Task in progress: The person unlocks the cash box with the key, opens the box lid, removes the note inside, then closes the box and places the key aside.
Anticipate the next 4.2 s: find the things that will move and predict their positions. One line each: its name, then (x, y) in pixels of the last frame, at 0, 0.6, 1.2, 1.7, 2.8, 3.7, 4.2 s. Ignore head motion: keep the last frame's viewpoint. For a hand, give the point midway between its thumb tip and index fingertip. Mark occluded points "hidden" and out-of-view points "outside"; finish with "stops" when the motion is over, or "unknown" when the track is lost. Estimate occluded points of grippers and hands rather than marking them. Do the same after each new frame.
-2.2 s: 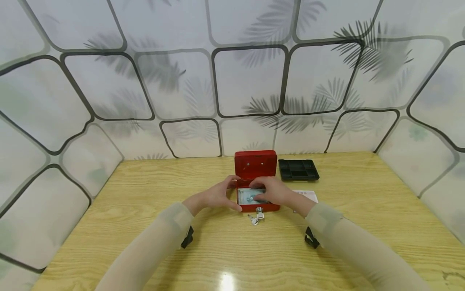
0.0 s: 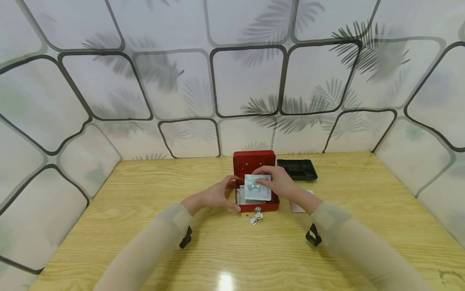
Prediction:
teal play banknote: (257, 188) (284, 182) (328, 191) (340, 197) (335, 201) stops
right hand: (254, 178) (279, 173) (321, 180) (331, 186) (327, 193) (281, 181) (256, 187)

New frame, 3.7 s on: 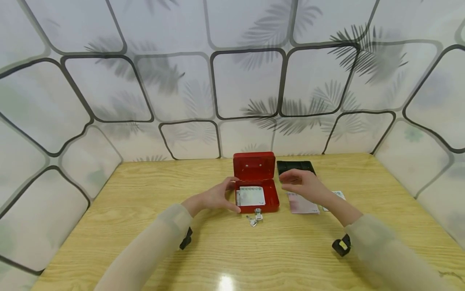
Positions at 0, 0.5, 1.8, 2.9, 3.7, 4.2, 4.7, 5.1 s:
pale green play banknote: (252, 196) (252, 196) (252, 197) (253, 195) (277, 182) (317, 181) (350, 188) (360, 193)
right hand: (281, 182) (256, 188) (250, 191) (249, 190) (272, 172) (312, 171) (343, 176) (352, 181)

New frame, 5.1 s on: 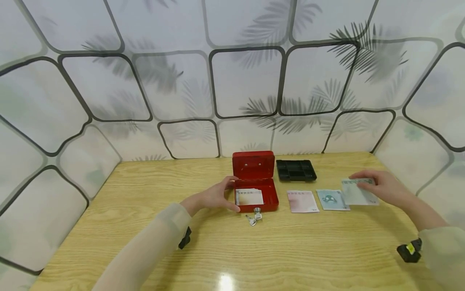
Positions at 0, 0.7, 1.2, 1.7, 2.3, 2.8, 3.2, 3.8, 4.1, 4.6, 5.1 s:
pale green play banknote: (360, 192) (366, 200) stops
tan play banknote: (249, 197) (249, 197) (249, 197) (249, 197) (249, 197) (249, 197) (250, 198) (250, 197) (250, 196) (250, 195) (256, 184)
right hand: (352, 180) (355, 190) (355, 190) (331, 177) (273, 180) (252, 188) (249, 192) (249, 191) (250, 191) (249, 189) (258, 175)

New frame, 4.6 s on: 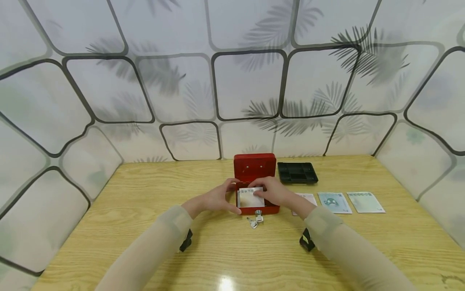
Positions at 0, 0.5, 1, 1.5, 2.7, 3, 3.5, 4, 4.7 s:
tan play banknote: (251, 197) (258, 186) (281, 191) (304, 220) (295, 236) stops
right hand: (251, 191) (259, 177) (283, 182) (302, 207) (292, 226) (293, 227) (285, 198) (261, 190) (249, 194)

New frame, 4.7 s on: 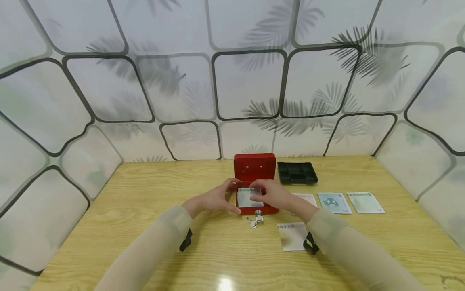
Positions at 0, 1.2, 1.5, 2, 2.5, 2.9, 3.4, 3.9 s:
pale green play banknote: (250, 197) (250, 200) (251, 199) (253, 199) (253, 198) (253, 195) (261, 184) (284, 185)
right hand: (249, 194) (249, 196) (250, 194) (251, 195) (250, 193) (251, 188) (260, 174) (283, 174)

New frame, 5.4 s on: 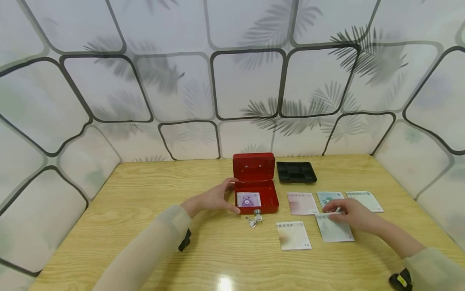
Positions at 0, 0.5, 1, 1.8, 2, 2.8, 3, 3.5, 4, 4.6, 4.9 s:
pale green play banknote: (334, 227) (332, 231) (325, 231) (325, 231) hidden hidden hidden hidden hidden hidden hidden
right hand: (324, 214) (323, 220) (321, 217) (260, 194) (252, 194) stops

